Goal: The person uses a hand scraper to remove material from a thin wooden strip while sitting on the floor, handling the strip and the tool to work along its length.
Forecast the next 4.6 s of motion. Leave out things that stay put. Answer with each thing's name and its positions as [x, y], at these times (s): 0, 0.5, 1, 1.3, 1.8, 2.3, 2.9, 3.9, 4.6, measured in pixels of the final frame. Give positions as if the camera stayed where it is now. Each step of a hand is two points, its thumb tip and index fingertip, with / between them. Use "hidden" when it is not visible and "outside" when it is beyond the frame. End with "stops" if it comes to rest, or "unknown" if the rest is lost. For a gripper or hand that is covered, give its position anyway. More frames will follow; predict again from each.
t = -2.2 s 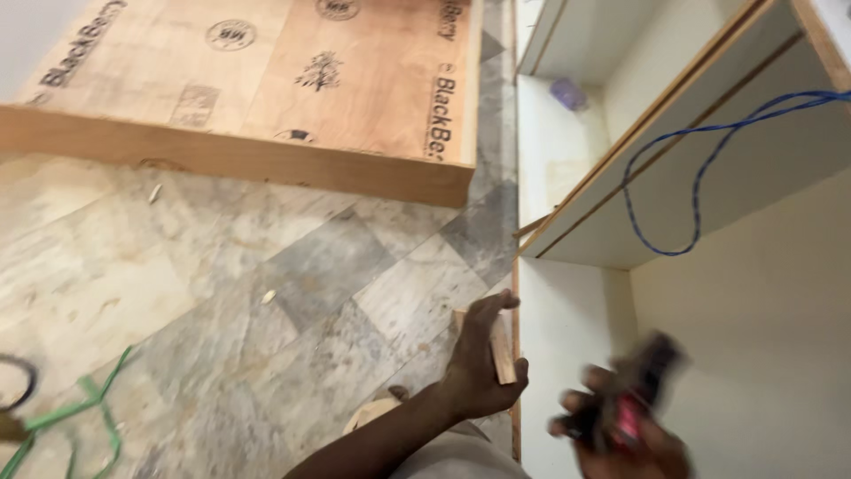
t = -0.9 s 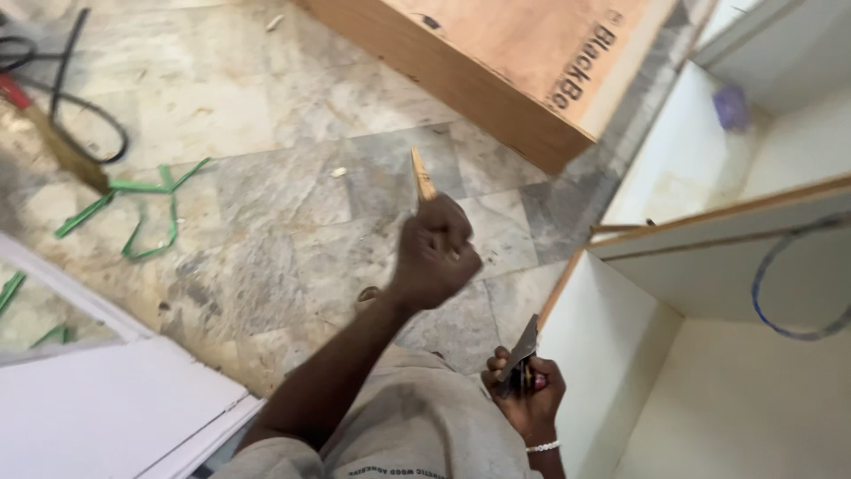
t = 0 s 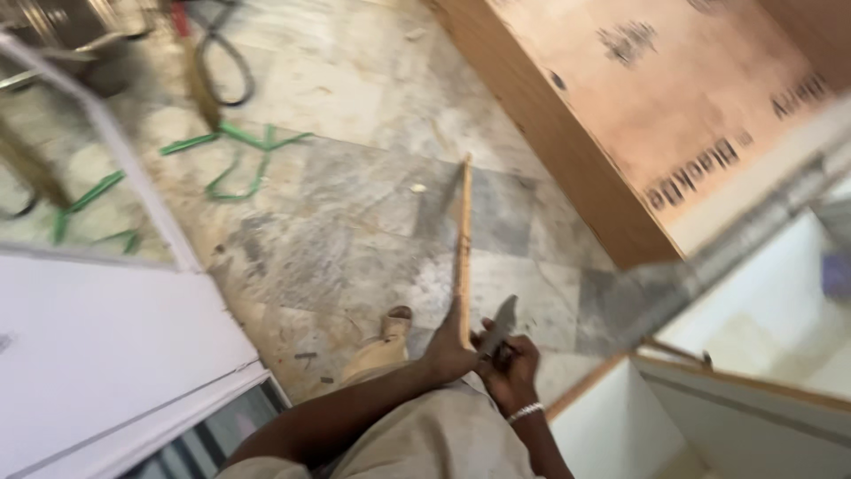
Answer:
thin plywood strip: [464, 250] [503, 260] [493, 255] [474, 270] [464, 263] [466, 267] [499, 238] [489, 278] [498, 254]
small dark metal hand plane (scraper): [497, 333] [505, 326] [508, 336] [487, 335] [458, 325] [469, 306] [497, 261] [511, 252] [501, 256]
left hand: [489, 352]/[464, 299] [472, 370]/[476, 303] [465, 301]/[474, 324] [461, 302]/[475, 319] [450, 290]/[469, 313] [445, 301]/[463, 323] [474, 294]/[490, 309] [478, 293]/[477, 304] [482, 308]/[480, 290]
right hand: [511, 341]/[487, 324] [511, 331]/[492, 313] [521, 345]/[516, 314] [503, 325]/[494, 323] [451, 322]/[458, 332] [463, 298]/[473, 309] [485, 263]/[495, 269] [506, 254]/[509, 256] [495, 262]/[499, 263]

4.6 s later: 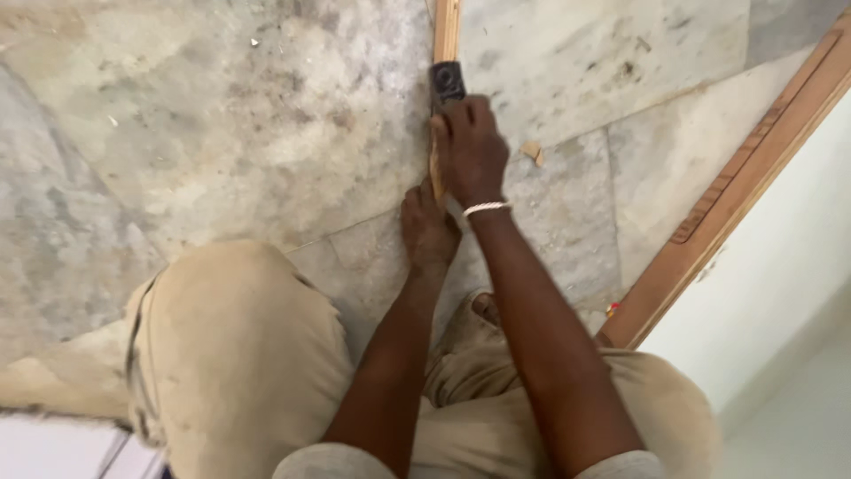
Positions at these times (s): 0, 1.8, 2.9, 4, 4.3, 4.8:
thin plywood strip: [445, 47] [445, 75] outside outside outside outside
small dark metal hand plane (scraper): [448, 96] hidden outside outside outside outside
left hand: [446, 214]/[429, 175] [446, 209]/[419, 166] [459, 118]/[442, 96] [458, 113]/[434, 74] [461, 93]/[440, 60] [469, 102]/[441, 64]
right hand: [436, 123]/[448, 118] outside outside outside outside outside

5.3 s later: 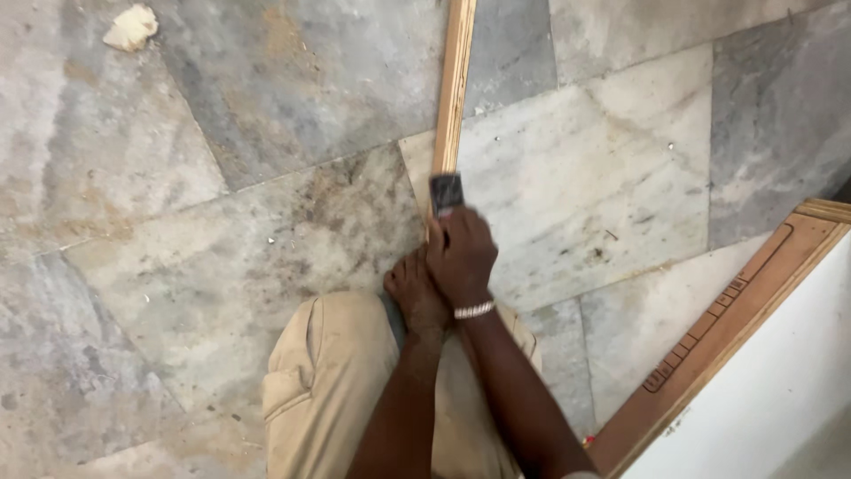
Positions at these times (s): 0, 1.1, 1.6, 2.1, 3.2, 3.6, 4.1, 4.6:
thin plywood strip: [452, 106] [448, 80] [439, 147] [452, 107] [437, 116] [460, 71] [444, 92] [446, 72]
small dark metal hand plane (scraper): [447, 204] [457, 132] [459, 83] hidden outside [460, 106] [441, 208] [446, 142]
right hand: [433, 211]/[443, 215] [450, 139]/[455, 147] [446, 104]/[458, 110] unknown

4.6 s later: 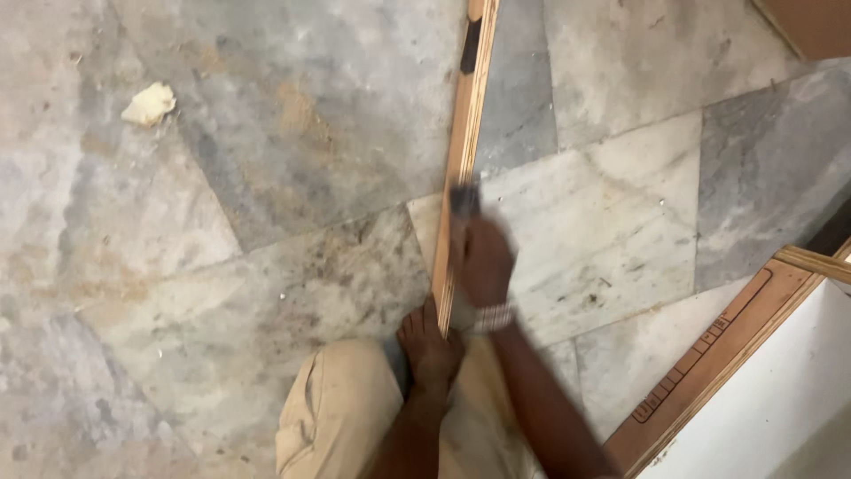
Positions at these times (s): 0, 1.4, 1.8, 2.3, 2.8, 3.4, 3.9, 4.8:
thin plywood strip: [463, 140] [471, 117] [469, 139] [476, 143] [470, 137] [468, 141] [470, 150] [473, 146]
small dark metal hand plane (scraper): [464, 210] [473, 182] [511, 31] [498, 113] [479, 199] [473, 188] [500, 14] [513, 2]
left hand: [452, 326]/[430, 295] [450, 328]/[431, 293] [460, 327]/[436, 292] [470, 267]/[454, 238] [466, 303]/[441, 277] [454, 307]/[439, 279] stops
right hand: [459, 206]/[468, 211] [464, 181]/[471, 193] [493, 38]/[508, 49] [480, 127]/[494, 129] [461, 218]/[474, 227] [456, 204]/[470, 210] [493, 28]/[507, 43] [490, 40]/[497, 44]

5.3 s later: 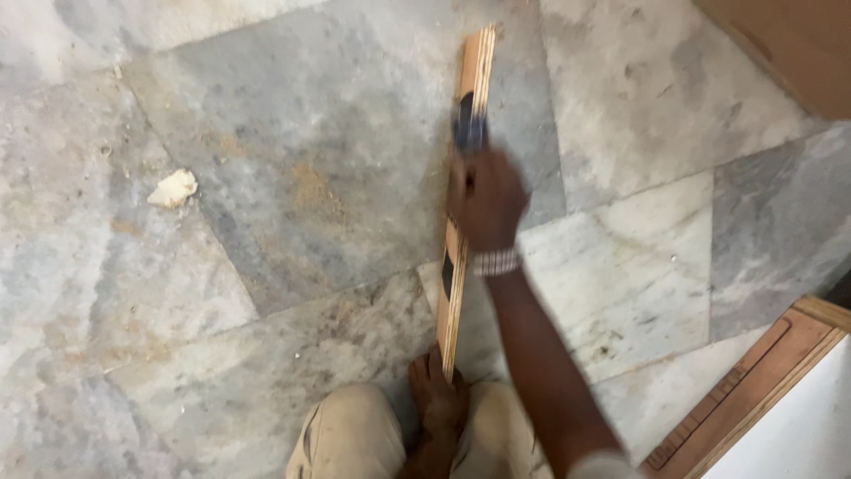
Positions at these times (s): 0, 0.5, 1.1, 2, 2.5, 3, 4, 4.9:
thin plywood strip: [456, 220] [455, 178] [446, 205] [447, 195] [448, 212] [451, 187] [451, 187] [447, 169]
small dark metal hand plane (scraper): [469, 142] [455, 219] [457, 174] [460, 163] [473, 64] [471, 35] hidden [454, 2]
left hand: [453, 364]/[434, 336] [445, 354]/[429, 329] [440, 356]/[428, 331] [440, 351]/[423, 322] [440, 359]/[423, 331] [438, 357]/[422, 328] [434, 347]/[421, 321] [434, 338]/[416, 310]
right hand: [454, 162]/[466, 172] [450, 210]/[459, 209] [451, 179]/[462, 181] [451, 174]/[457, 179] [474, 74]/[481, 79] [457, 61]/[472, 69] unknown

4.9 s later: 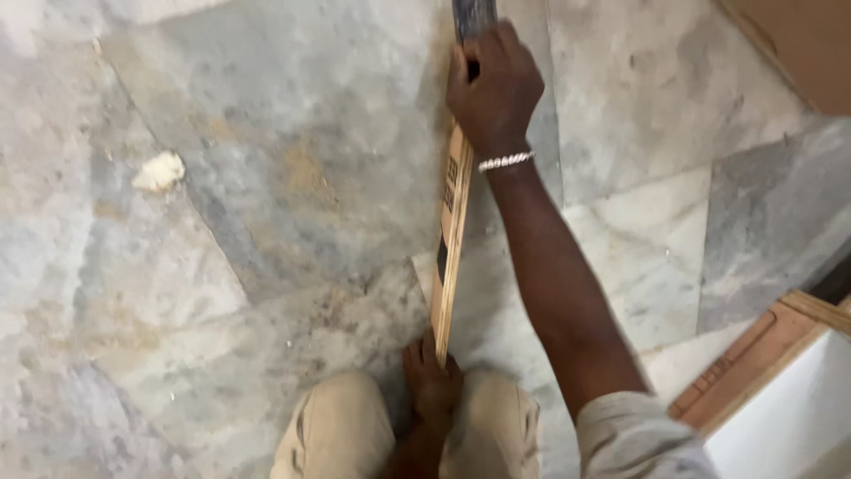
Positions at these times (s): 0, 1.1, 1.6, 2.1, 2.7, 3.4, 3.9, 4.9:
thin plywood strip: [456, 186] [464, 179] [467, 187] [464, 214] [485, 216] [492, 219] [497, 188] [478, 185]
small dark metal hand plane (scraper): [473, 27] hidden [513, 26] [486, 141] [524, 460] outside outside [472, 297]
left hand: [444, 359]/[425, 330] [447, 352]/[432, 323] [453, 347]/[437, 318] [453, 308]/[442, 278] [478, 309]/[452, 276] [493, 293]/[466, 263] [464, 334]/[457, 309] [465, 354]/[447, 329]
right hand: [457, 56]/[473, 63] outside [492, 59]/[500, 83] [463, 169]/[478, 167] [567, 461]/[543, 442] outside outside [459, 302]/[468, 304]

